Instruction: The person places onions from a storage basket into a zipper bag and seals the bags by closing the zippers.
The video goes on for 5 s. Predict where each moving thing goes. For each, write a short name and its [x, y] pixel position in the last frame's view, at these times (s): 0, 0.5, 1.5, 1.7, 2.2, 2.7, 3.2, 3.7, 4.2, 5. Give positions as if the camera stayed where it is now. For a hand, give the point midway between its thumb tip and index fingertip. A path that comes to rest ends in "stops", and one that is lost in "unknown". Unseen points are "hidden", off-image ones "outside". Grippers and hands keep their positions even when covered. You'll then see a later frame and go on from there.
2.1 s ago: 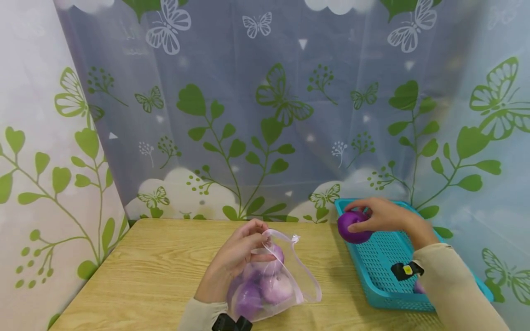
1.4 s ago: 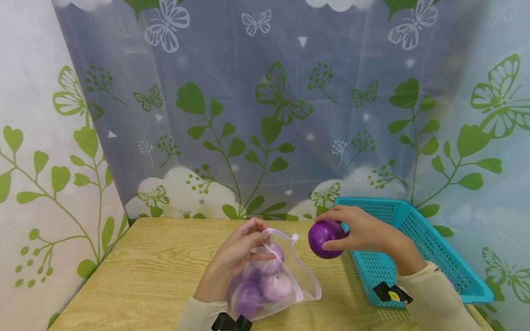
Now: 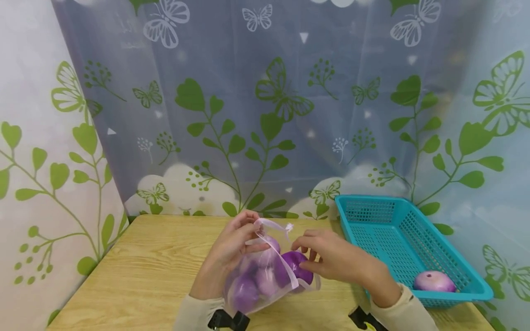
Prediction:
dark purple onion: [296, 270] [282, 276] [276, 282] stops
pale purple and white onion: [434, 284] [434, 284] [434, 284] [434, 284] [434, 284] [429, 282] [391, 278] [381, 278] stops
right hand: [295, 257] [290, 265] [305, 250] [321, 244] [383, 247] [406, 259] [380, 257] [367, 265] stops

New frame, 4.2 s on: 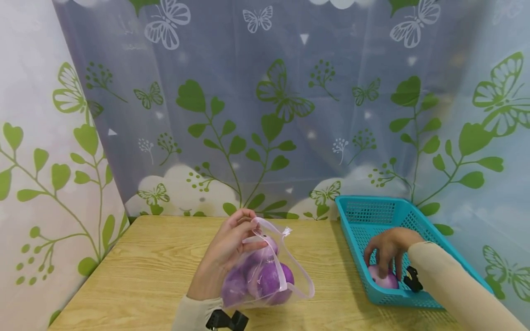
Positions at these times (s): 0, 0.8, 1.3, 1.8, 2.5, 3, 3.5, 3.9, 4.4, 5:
pale purple and white onion: [383, 278] [381, 277] [382, 276] [385, 274] [363, 227] [313, 242] [302, 247] [296, 248] [294, 244] [286, 245]
right hand: [368, 265] [366, 264] [366, 263] [370, 260] [355, 220] [310, 235] [298, 239] [293, 239] [290, 235] [283, 236]

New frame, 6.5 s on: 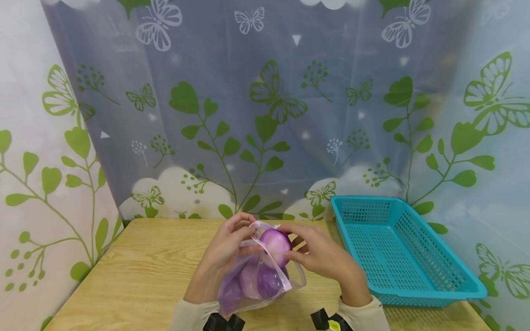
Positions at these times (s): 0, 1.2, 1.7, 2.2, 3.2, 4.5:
clear zipper bag: [258, 271] [255, 271] [251, 269] [256, 268] [269, 258] [262, 257]
pale purple and white onion: [274, 248] [265, 247] [247, 263] [247, 263] hidden hidden
left hand: [258, 222] [255, 220] [253, 219] [250, 217] [230, 215] [222, 215]
right hand: [278, 238] [273, 240] [268, 251] [285, 230] [305, 214] [305, 215]

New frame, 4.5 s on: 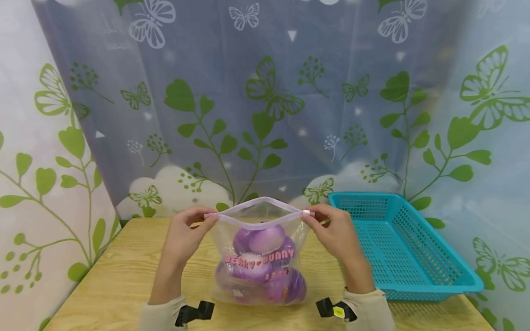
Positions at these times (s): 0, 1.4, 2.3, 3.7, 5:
clear zipper bag: [260, 255] [258, 268] [254, 268] [254, 268] [266, 253]
left hand: [219, 213] [277, 236] [260, 236] [255, 229] [217, 220]
right hand: [303, 212] [280, 235] [289, 223] [290, 218] [320, 209]

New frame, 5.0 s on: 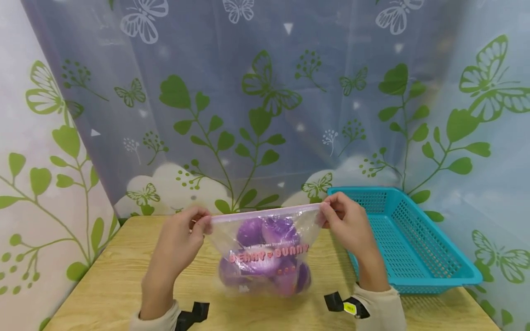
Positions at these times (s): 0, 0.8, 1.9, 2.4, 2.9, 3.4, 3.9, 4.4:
clear zipper bag: [264, 250] [267, 275] [264, 264] [264, 261] stops
left hand: [215, 218] [239, 237] [245, 234] stops
right hand: [318, 205] [293, 229] [279, 237] stops

